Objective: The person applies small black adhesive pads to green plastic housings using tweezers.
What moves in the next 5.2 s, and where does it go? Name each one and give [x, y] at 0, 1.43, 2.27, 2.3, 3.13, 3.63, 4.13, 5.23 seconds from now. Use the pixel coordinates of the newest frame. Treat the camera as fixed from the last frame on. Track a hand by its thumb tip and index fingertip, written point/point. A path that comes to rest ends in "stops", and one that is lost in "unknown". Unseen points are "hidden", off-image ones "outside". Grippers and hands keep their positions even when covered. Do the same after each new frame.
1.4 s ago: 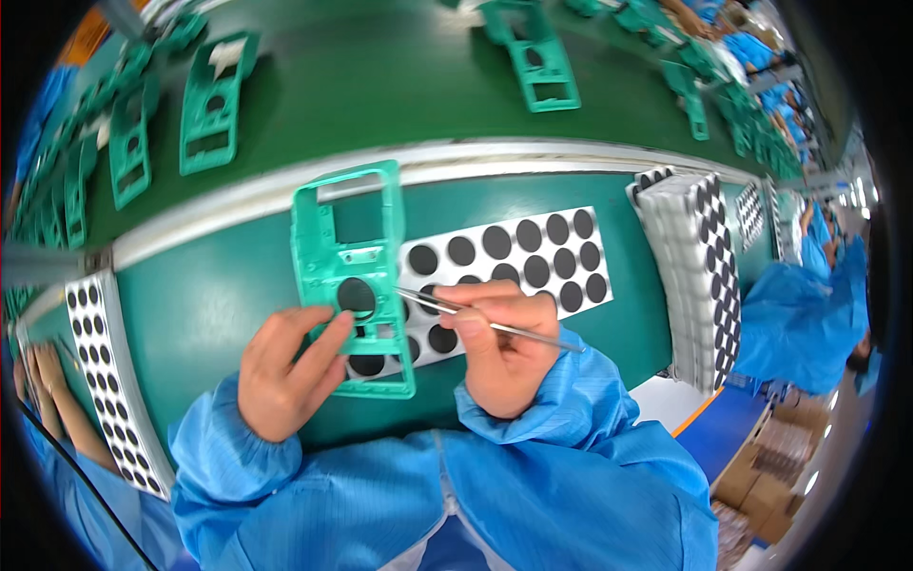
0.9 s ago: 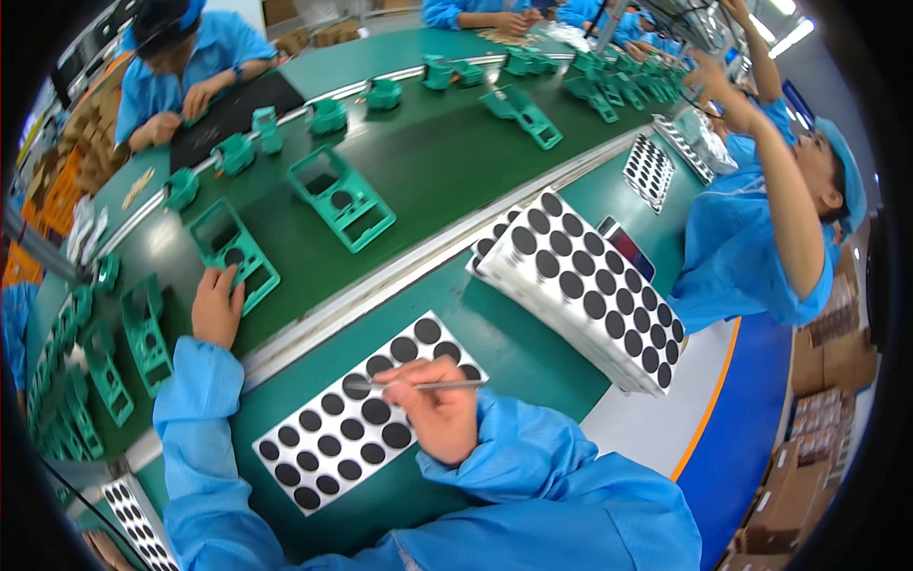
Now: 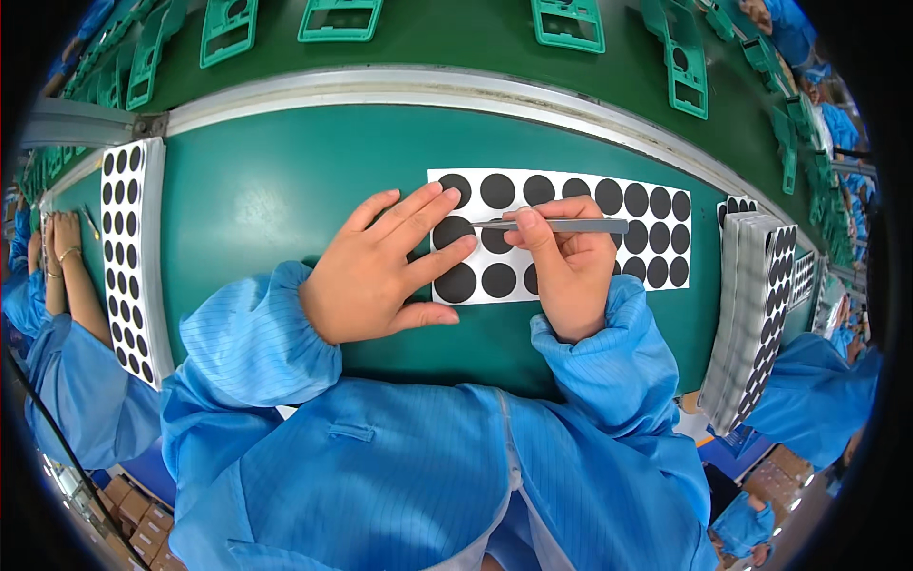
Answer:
metal tweezers: [553, 226] [511, 295] [667, 255] [664, 249] [587, 262] [557, 273] hidden [547, 272]
green plastic housing: [340, 14] [340, 14] [340, 14] [340, 14] [454, 205] stops
thin black adhesive ring: [454, 236] [457, 242] [563, 242] [559, 237] [471, 224] [450, 226] hidden [448, 223]
left hand: [447, 316]/[475, 245] [438, 261]/[451, 229] [429, 78]/[449, 41] [399, 17]/outside [408, 239]/[423, 191] [405, 290]/[414, 250] [403, 292]/[415, 251] [407, 293]/[426, 243]
right hand: [522, 219]/[532, 215] [482, 284]/[504, 281] [682, 255]/[690, 251] [680, 247]/[686, 243] [589, 253]/[603, 249] [544, 262]/[571, 254] unknown

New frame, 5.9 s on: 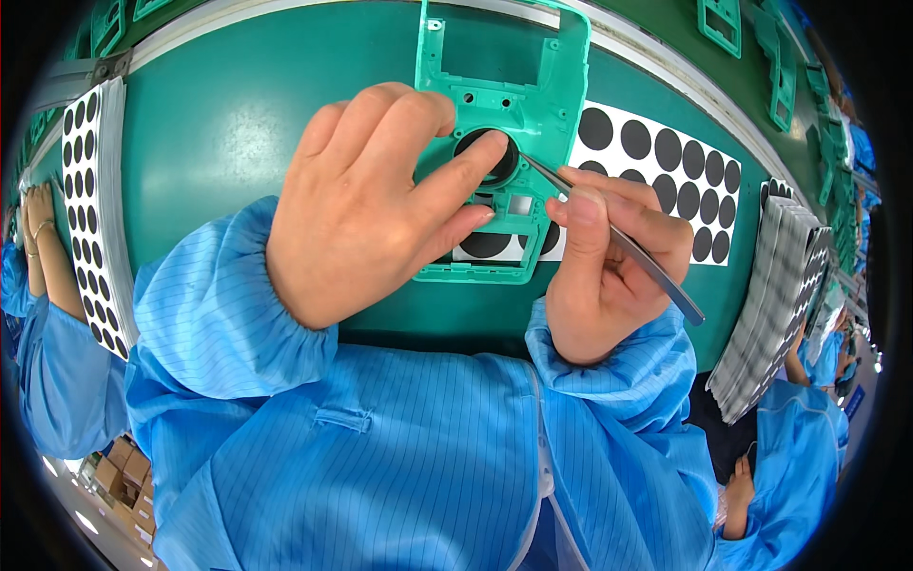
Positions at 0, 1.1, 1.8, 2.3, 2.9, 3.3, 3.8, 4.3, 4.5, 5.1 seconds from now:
metal tweezers: [616, 237] [596, 186] [574, 122] [585, 126] [596, 113] [576, 125] [671, 150] [669, 201] [631, 224] [612, 219]
white sheet of black adhesive pads: [609, 188] [609, 188] [609, 188] [609, 188] [609, 188] [609, 188] [609, 188] [609, 188] [609, 188] [593, 179]
green plastic housing: [495, 138] [488, 137] [488, 137] [488, 136] [483, 135] [486, 134] [504, 140] outside outside outside
thin black adhesive ring: [486, 157] [475, 153] [470, 154] [470, 153] [462, 153] [464, 152] [498, 153] hidden hidden hidden
left hand: [453, 216]/[503, 146] [438, 243]/[453, 175] [428, 243]/[449, 184] [428, 244]/[456, 192] [428, 238]/[468, 185] [434, 235]/[462, 188] [428, 224]/[479, 191] outside [549, 65]/[586, 43] [443, 284]/[488, 242]
right hand: [578, 204]/[611, 197] [538, 183]/[553, 169] [506, 149]/[524, 149] [524, 149]/[542, 145] [521, 135]/[538, 130] [515, 137]/[526, 123] [618, 151]/[631, 147] [670, 186]/[671, 182] [612, 217]/[618, 207] [584, 207]/[583, 206]

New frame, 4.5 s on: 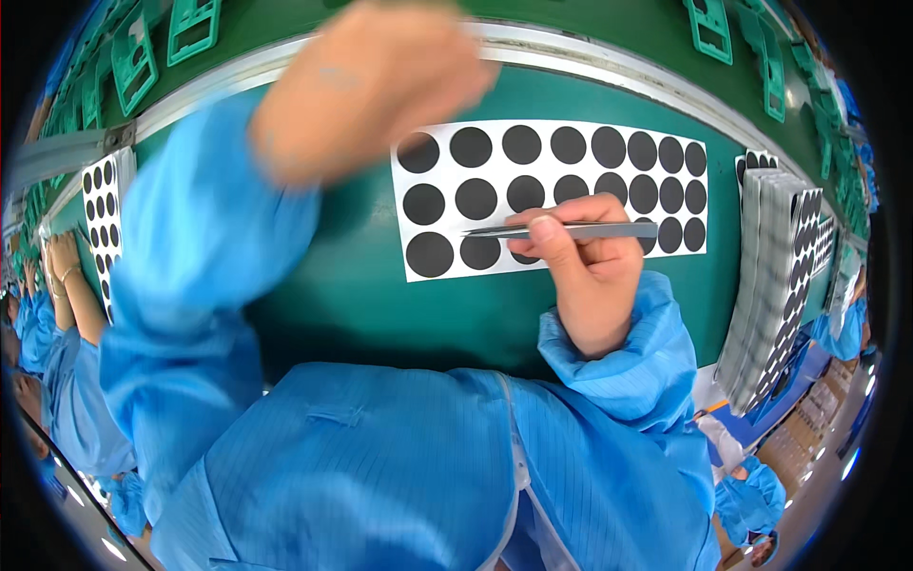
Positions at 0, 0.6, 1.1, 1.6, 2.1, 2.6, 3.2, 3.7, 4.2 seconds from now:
metal tweezers: [562, 231] [543, 230] [518, 303] [510, 335] [689, 222] [678, 217] [562, 236] [551, 245] [547, 245]
green plastic housing: outside outside outside outside outside [438, 55] [411, 168] stops
thin black adhesive ring: [429, 254] [429, 254] [429, 254] [436, 261] [571, 208] [557, 195] [435, 192] [427, 192] [424, 192]
left hand: [452, 100]/[483, 68] [405, 309]/[437, 268] [419, 306]/[452, 268] [415, 291]/[436, 243] outside [360, 83]/[386, 39] [390, 266]/[394, 219] stops
right hand: [539, 228]/[548, 217] [509, 224]/[513, 222] [488, 292]/[496, 279] [471, 326]/[492, 316] [712, 212]/[708, 207] [705, 213]/[697, 207] [552, 224]/[578, 218] [526, 233]/[567, 223] [523, 233]/[563, 223]

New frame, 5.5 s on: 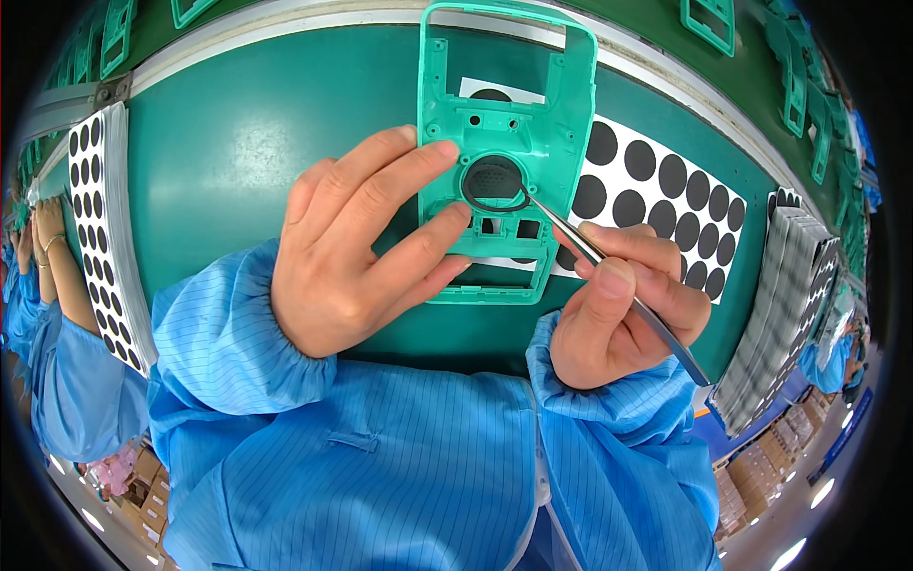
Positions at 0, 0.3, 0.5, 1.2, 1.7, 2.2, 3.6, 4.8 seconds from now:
metal tweezers: [619, 288] [617, 288] [616, 286] [615, 269] [614, 268] [638, 246] [782, 76] [774, 65]
green plastic housing: hidden hidden hidden [501, 162] [503, 166] [502, 168] outside outside
thin black adhesive ring: [495, 184] [494, 184] [492, 183] [493, 186] [491, 187] [490, 191] outside outside
right hand: [585, 269]/[654, 261] [605, 275]/[642, 260] [589, 270]/[641, 260] [563, 234]/[613, 237] [555, 224]/[601, 225] [591, 229]/[621, 213] [780, 56]/[776, 63] [770, 47]/[768, 55]

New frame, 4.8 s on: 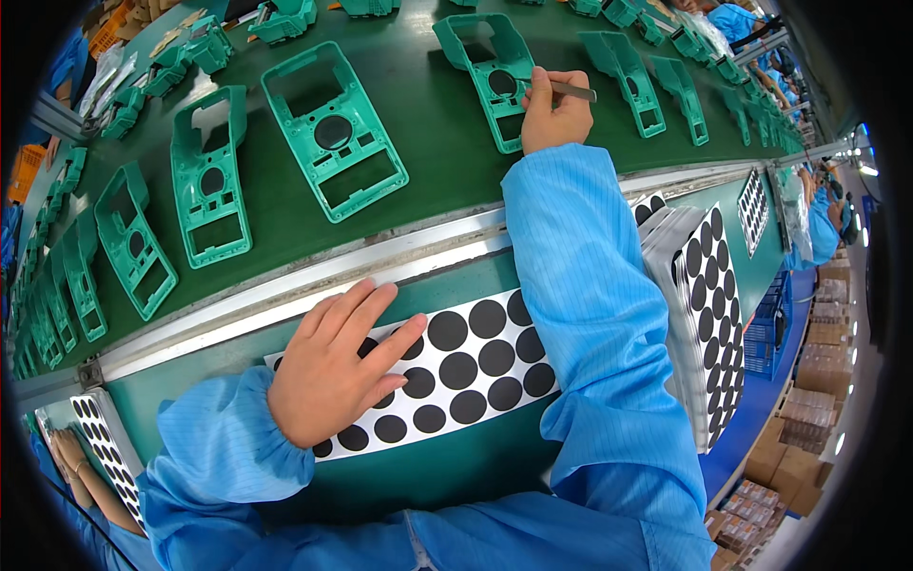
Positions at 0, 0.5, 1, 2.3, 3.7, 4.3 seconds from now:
metal tweezers: [553, 87] [569, 95] [599, 80] [415, 368] [500, 424] [534, 396]
white sheet of black adhesive pads: hidden [438, 380] [434, 377] [342, 429] stops
green plastic housing: [211, 177] [211, 177] [211, 177] [211, 177] [211, 177] [303, 304]
thin black adhesive ring: hidden hidden hidden hidden [379, 423] [422, 397]
right hand: [538, 73]/[544, 81] [552, 80]/[560, 90] [579, 61]/[585, 68] [388, 367]/[404, 360] [493, 428]/[515, 408] [550, 393]/[552, 377]

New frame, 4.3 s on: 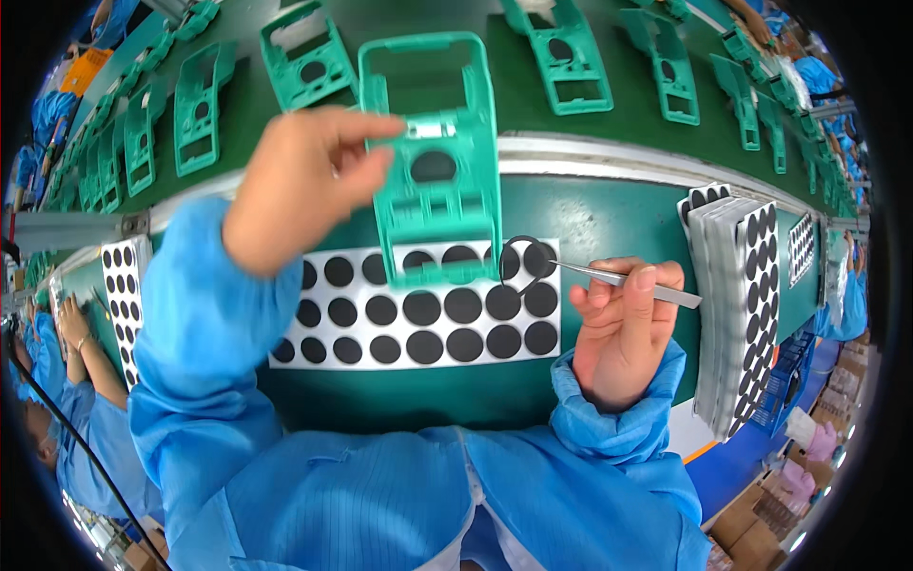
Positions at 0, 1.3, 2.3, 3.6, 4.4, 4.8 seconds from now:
metal tweezers: [628, 283] [514, 360] [509, 360] [505, 356] [520, 360] [688, 288]
green plastic housing: [432, 160] [424, 285] [424, 283] [425, 289] [434, 282] [548, 68]
thin black adhesive ring: [526, 267] [429, 301] [427, 300] [436, 297] [443, 295] [545, 65]
left hand: [384, 157]/[397, 129] [395, 356]/[406, 320] [393, 358]/[411, 320] [420, 345]/[443, 293] [405, 350]/[426, 314] [525, 109]/[528, 77]
right hand: [644, 278]/[644, 269] [488, 346]/[517, 338] [483, 347]/[512, 340] [487, 332]/[499, 329] [475, 339]/[497, 335] [699, 285]/[699, 278]

